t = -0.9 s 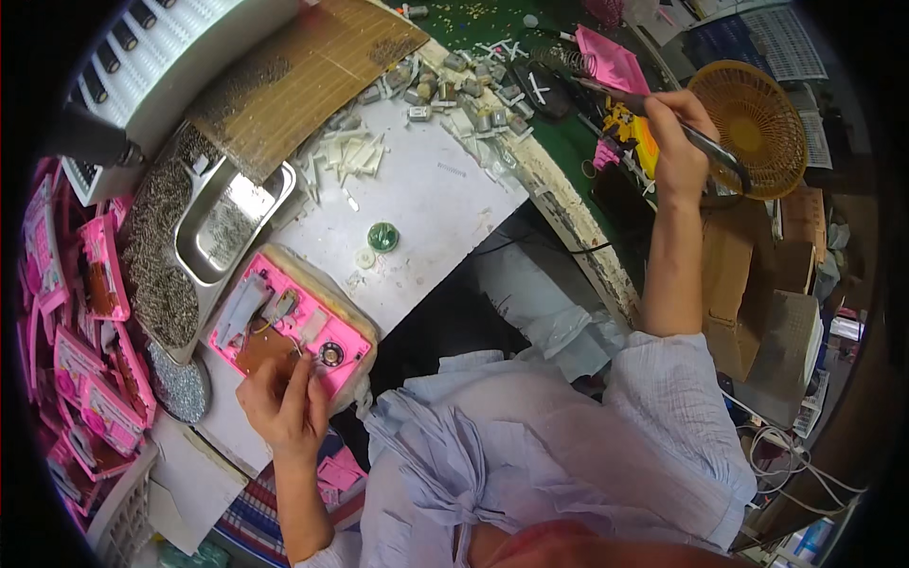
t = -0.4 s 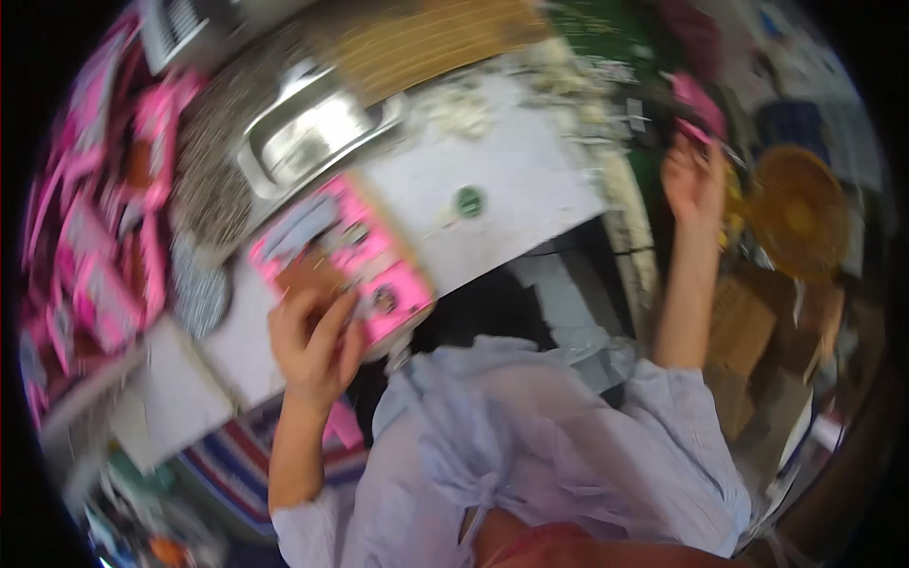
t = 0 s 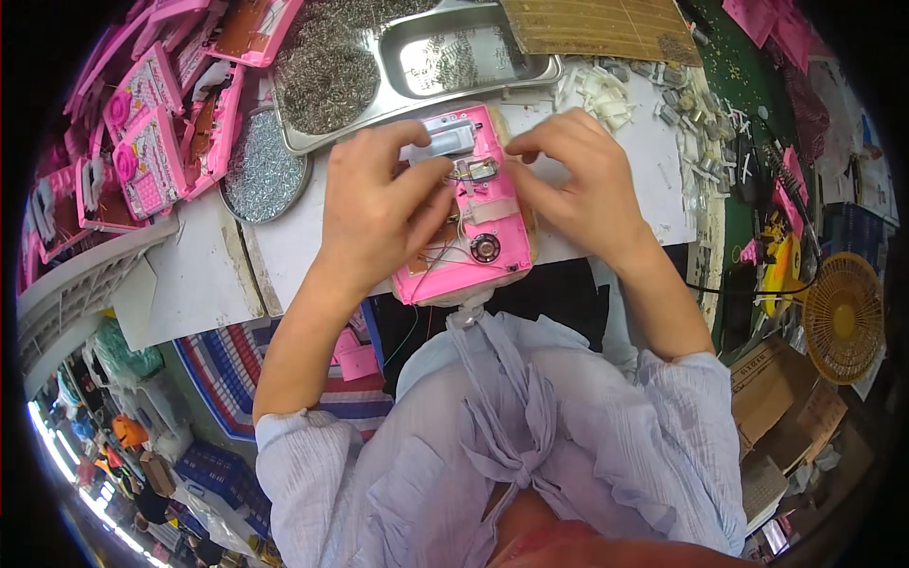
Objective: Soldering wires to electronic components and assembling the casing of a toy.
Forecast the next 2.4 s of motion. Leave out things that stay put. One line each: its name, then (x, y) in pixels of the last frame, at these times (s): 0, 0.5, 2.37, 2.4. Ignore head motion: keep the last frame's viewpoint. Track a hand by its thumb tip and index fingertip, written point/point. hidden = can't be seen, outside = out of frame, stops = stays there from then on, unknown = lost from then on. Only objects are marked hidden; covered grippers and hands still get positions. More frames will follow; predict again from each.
left hand: (436, 189)/(444, 163) (463, 201)/(475, 176) stops
right hand: (520, 171)/(526, 157) (493, 166)/(514, 160) (513, 170)/(512, 158) (512, 170)/(511, 158)

